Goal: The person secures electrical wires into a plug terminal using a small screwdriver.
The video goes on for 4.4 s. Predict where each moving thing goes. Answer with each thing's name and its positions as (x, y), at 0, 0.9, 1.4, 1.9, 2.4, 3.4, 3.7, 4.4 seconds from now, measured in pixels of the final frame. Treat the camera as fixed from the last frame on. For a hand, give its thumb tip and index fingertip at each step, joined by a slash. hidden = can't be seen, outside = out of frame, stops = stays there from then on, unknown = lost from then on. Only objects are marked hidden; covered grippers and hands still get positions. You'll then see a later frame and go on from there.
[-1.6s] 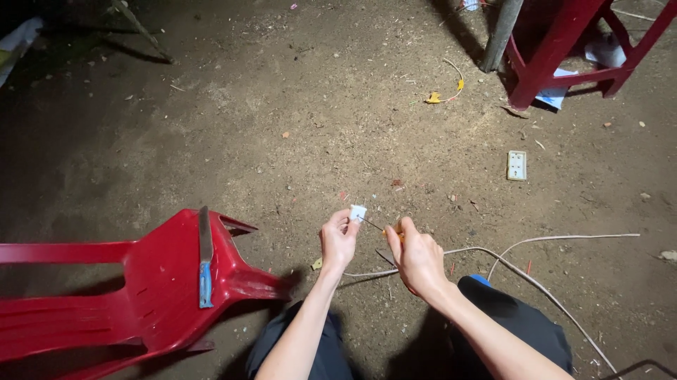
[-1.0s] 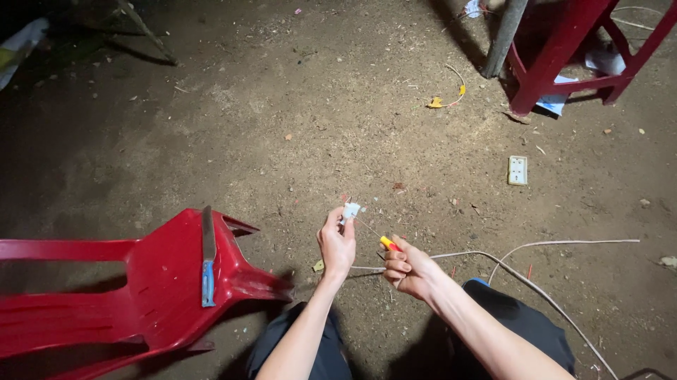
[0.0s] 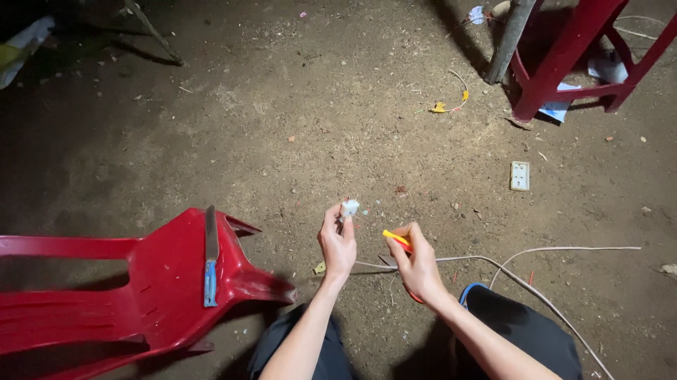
white electrical plug with cord: (350, 208) (348, 210) (354, 221) (358, 224) (367, 230) stops
yellow and red screwdriver: (387, 234) (378, 245) (383, 240) (387, 243) (397, 230) (392, 237) stops
left hand: (349, 218)/(345, 206) (347, 222)/(346, 208) (352, 229)/(350, 221) (356, 232)/(353, 224) (365, 237)/(364, 230) stops
right hand: (387, 242)/(391, 237) (380, 254)/(391, 249) (382, 247)/(392, 243) (384, 253)/(382, 242) (392, 233)/(392, 230) (386, 242)/(389, 236) (387, 234)/(401, 240) (381, 233)/(384, 225)

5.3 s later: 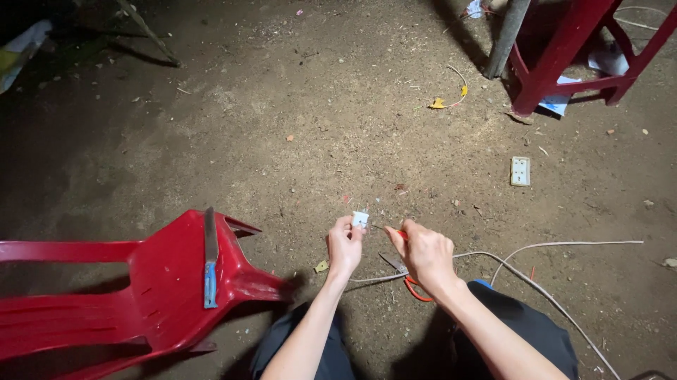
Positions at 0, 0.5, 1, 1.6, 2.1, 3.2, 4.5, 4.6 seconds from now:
right hand: (389, 231)/(405, 240) (386, 237)/(398, 235) (385, 238)/(396, 236) (382, 233)/(385, 243) (390, 232)/(387, 221) (395, 224)/(386, 216) (387, 248)/(380, 232) (384, 248)/(379, 236)

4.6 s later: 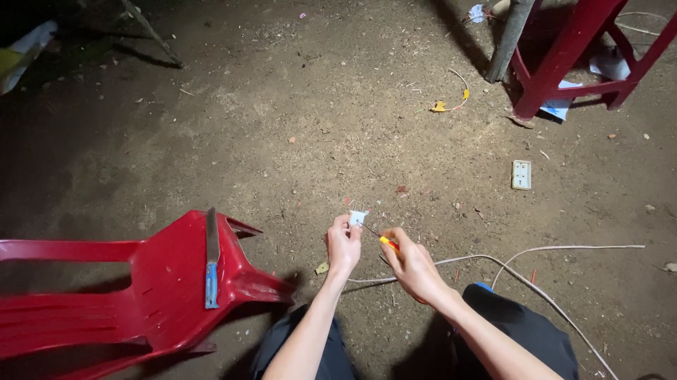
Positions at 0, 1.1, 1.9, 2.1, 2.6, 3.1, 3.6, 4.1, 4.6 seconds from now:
yellow and red screwdriver: (385, 241) (389, 244) (386, 239) (385, 237) (391, 234) (393, 230) (391, 230) (388, 237) (383, 243)
right hand: (384, 251)/(380, 238) (396, 240)/(385, 240) (384, 249)/(389, 241) (385, 246)/(390, 240) (389, 240)/(398, 244) (395, 239)/(395, 230) (394, 239)/(391, 231) (389, 244)/(393, 243) (393, 238)/(383, 257)

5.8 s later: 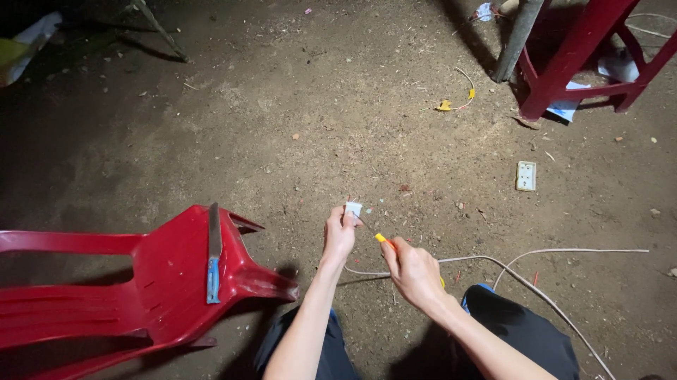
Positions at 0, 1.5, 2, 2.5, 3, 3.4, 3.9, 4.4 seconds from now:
yellow and red screwdriver: (381, 239) (391, 228) (389, 231) (390, 235) (386, 232) (383, 228) (386, 239) (387, 233)
right hand: (382, 247)/(387, 253) (395, 238)/(393, 228) (392, 239)/(391, 232) (403, 231)/(384, 245) (401, 224)/(391, 237) (386, 237)/(393, 236) (392, 236)/(386, 255) (386, 239)/(388, 243)

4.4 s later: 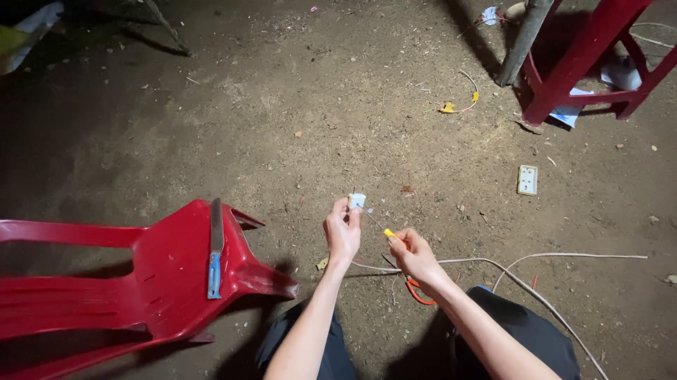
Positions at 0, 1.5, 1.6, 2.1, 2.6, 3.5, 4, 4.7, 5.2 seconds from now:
right hand: (389, 239)/(390, 243) (389, 236)/(395, 239) (387, 238)/(393, 241) (397, 228)/(390, 246) (387, 238)/(397, 241) (389, 225)/(390, 241) (387, 232)/(400, 236) stops

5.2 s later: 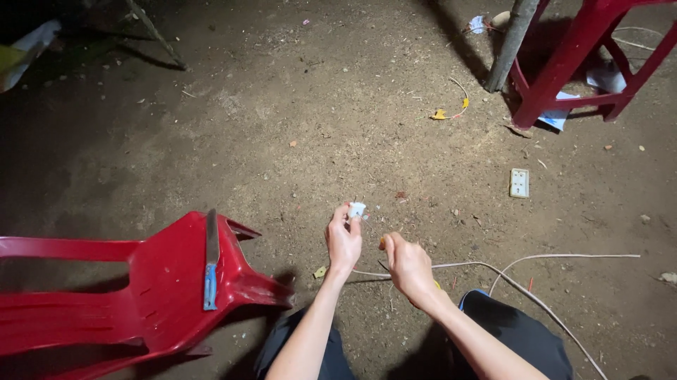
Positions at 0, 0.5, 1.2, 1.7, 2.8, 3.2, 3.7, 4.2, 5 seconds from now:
yellow and red screwdriver: (383, 244) (388, 236) (387, 237) (389, 236) (387, 237) (390, 239) (396, 235) (387, 239) (391, 238)
right hand: (385, 239)/(384, 252) (390, 234)/(402, 246) (389, 234)/(388, 248) (385, 243)/(392, 235) (390, 233)/(390, 246) (395, 230)/(393, 240) (387, 237)/(395, 241) (388, 246)/(391, 237) (402, 227)/(401, 236)

